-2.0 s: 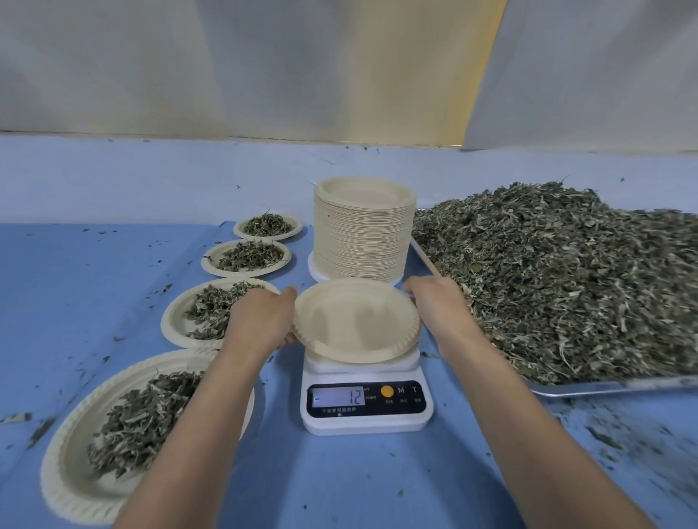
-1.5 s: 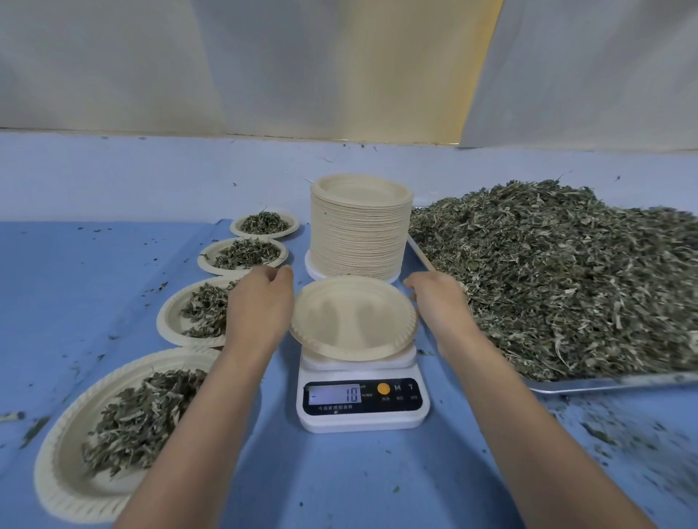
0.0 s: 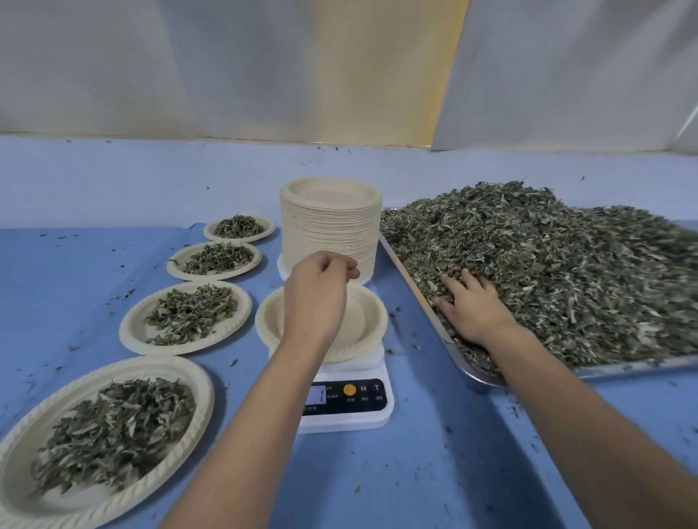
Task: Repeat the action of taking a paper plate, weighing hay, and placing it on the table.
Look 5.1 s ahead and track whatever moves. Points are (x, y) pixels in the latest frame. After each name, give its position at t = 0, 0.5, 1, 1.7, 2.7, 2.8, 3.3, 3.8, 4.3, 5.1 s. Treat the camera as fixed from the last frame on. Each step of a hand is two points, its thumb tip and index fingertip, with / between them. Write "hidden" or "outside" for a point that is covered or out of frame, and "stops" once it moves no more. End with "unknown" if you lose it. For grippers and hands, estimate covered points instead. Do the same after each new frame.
handful of dried hay: hidden hidden hidden (461, 263) (320, 286) (320, 288) (318, 279) (332, 232) (306, 243) (300, 267)
left hand: (334, 264)/(359, 262) (358, 258)/(382, 259) (344, 256)/(368, 257) (348, 264)/(370, 264) (251, 249)/(266, 236) (251, 250)/(268, 238) (261, 253)/(278, 242) (266, 259)/(281, 246) (280, 225)/(306, 230) (303, 254)/(311, 246)
right hand: (436, 296)/(443, 271) (430, 275)/(431, 261) (426, 290)/(426, 280) (454, 252)/(454, 257) (310, 256)/(308, 258) (309, 258)/(310, 257) (317, 257)/(310, 249) (333, 213)/(328, 203) (292, 237)/(286, 225) (306, 240)/(293, 224)

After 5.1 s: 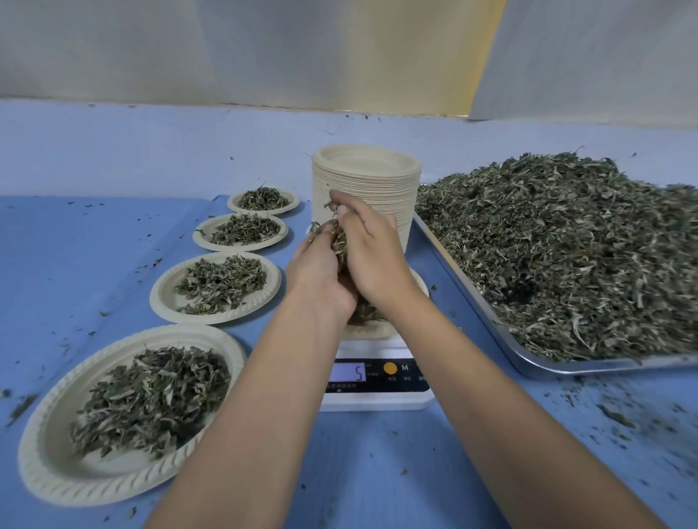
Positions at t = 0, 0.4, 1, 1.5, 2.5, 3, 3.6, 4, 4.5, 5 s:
handful of dried hay: (336, 238) (338, 243) (318, 236) (315, 237) (315, 237) (314, 238) (322, 241) (324, 239) (306, 240) (304, 240)
left hand: (339, 224)/(347, 216) (327, 226)/(340, 225) (302, 215)/(318, 213) (302, 217)/(315, 216) (303, 220)/(318, 218) (304, 222)/(316, 221) (316, 218)/(331, 214) (317, 224)/(329, 213) (300, 220)/(308, 209) (302, 219)/(309, 209)
right hand: (345, 208)/(329, 190) (386, 198)/(368, 183) (356, 224)/(356, 199) (361, 205)/(360, 184) (365, 203)/(346, 197) (360, 202)/(338, 212) (325, 235)/(325, 217) (349, 218)/(345, 205) (362, 222)/(359, 211) (363, 212)/(358, 203)

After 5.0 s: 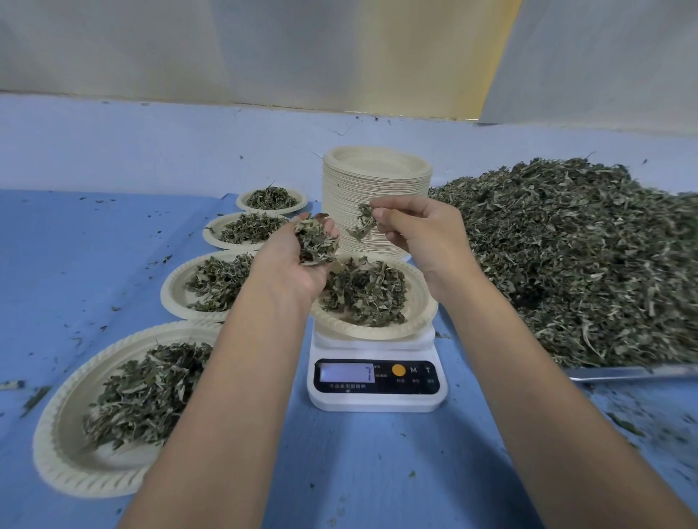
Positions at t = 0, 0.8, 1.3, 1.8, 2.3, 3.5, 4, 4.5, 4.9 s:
beige paper plate: (373, 297) (373, 297) (373, 297) (373, 297) (373, 297) (268, 208) (177, 178) (186, 201) (192, 199)
handful of dried hay: (315, 240) (522, 247) hidden hidden hidden hidden hidden hidden hidden
left hand: (314, 219)/(321, 210) (519, 234)/(521, 228) (557, 234)/(573, 247) (555, 230)/(561, 249) (360, 196)/(366, 199) (211, 209)/(210, 208) (153, 193)/(147, 193) (180, 217)/(185, 222) (163, 203)/(172, 211)
right hand: (374, 213)/(370, 204) (534, 226)/(537, 229) (542, 247)/(517, 245) (528, 242)/(515, 229) (442, 233)/(431, 215) (338, 205)/(323, 168) (260, 159)/(261, 156) (264, 180)/(258, 181) (260, 177)/(253, 173)

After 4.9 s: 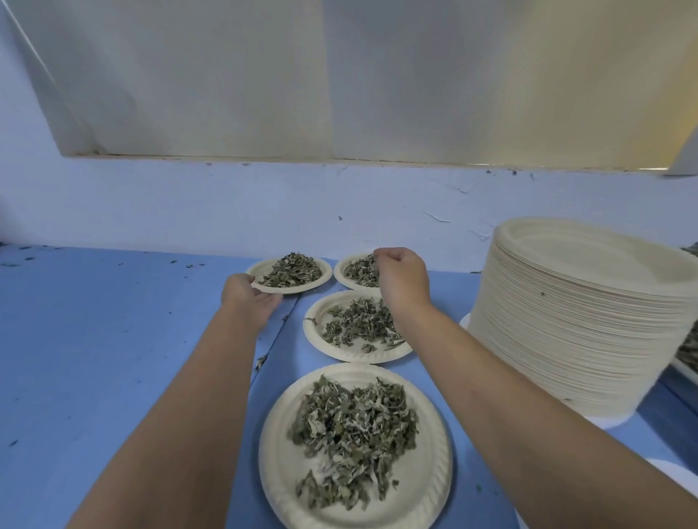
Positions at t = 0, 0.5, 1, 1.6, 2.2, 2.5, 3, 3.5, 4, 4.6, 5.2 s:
beige paper plate: (597, 257) (597, 257) (597, 257) (597, 257) (633, 233) (659, 213) outside outside outside hidden hidden
left hand: (257, 281)/(265, 287) (269, 262)/(275, 283) (365, 274)/(380, 278) (509, 295)/(540, 302) (534, 319)/(550, 313) (534, 249)/(567, 285) (549, 435)/(544, 405) (464, 415)/(506, 473) (474, 424)/(497, 485) outside outside
right hand: (383, 256)/(373, 251) (367, 264)/(353, 261) (389, 263)/(379, 243) (632, 285)/(579, 265) (650, 276)/(588, 262) (658, 333)/(616, 293) outside outside outside outside outside

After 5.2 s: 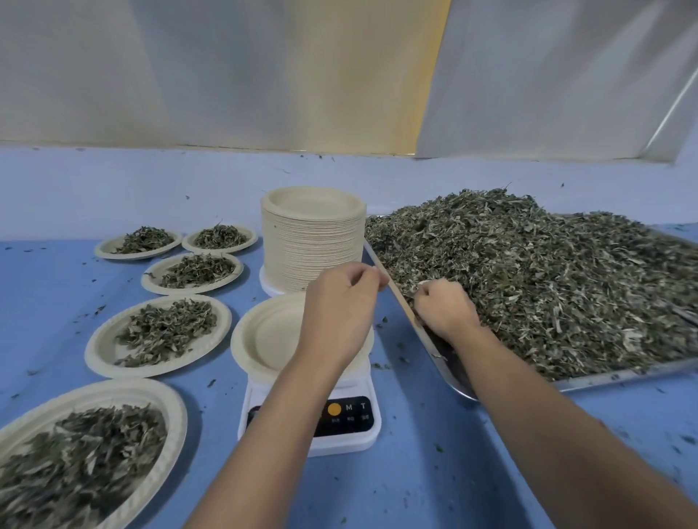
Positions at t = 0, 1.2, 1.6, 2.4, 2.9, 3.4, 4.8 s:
handful of dried hay: hidden (426, 273) (364, 245) (315, 327) stops
left hand: (371, 269)/(397, 278) (341, 262)/(366, 267) (286, 248)/(315, 249) (260, 245)/(289, 249) (266, 252)/(293, 256) (272, 255)/(299, 259) (319, 266)/(342, 272)
right hand: (427, 292)/(421, 307) (423, 266)/(427, 265) (363, 217)/(360, 221) (303, 268)/(292, 276) (313, 251)/(296, 251) (309, 253)/(294, 254) (411, 273)/(399, 267)

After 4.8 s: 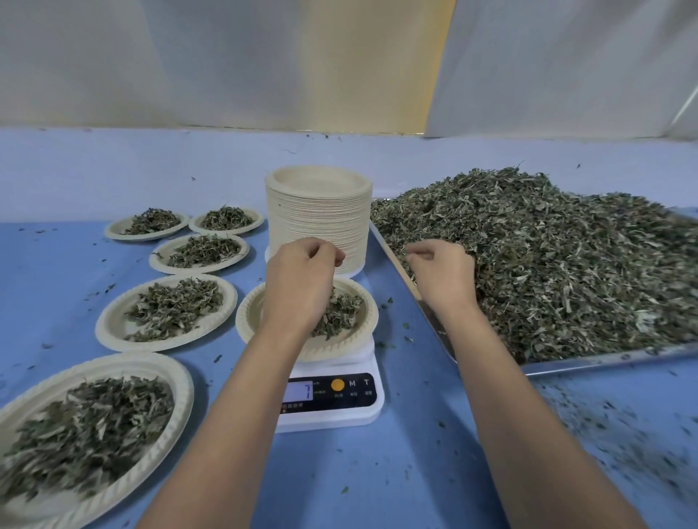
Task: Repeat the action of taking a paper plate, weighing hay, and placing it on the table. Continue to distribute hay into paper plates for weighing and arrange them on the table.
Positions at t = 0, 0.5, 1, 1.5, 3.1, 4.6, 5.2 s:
beige paper plate: (308, 316) (307, 316) (308, 305) (195, 248) (84, 258) (63, 245) (63, 245)
beige paper plate: (318, 182) (318, 182) (318, 182) (318, 182) (318, 182) (310, 178) (308, 157)
handful of dried hay: (330, 311) (316, 306) (313, 295) (223, 244) (93, 256) (69, 241) (69, 241)
left hand: (322, 242)/(345, 250) (228, 268)/(240, 271) (248, 277)/(258, 266) (145, 252)/(144, 249) (93, 282)/(97, 281) (247, 206)/(259, 205) (250, 185)/(260, 193)
right hand: (416, 253)/(405, 247) (368, 261)/(357, 249) (356, 269)/(345, 241) (284, 233)/(260, 203) (201, 224)/(192, 216) (308, 187)/(303, 187) (312, 174)/(295, 158)

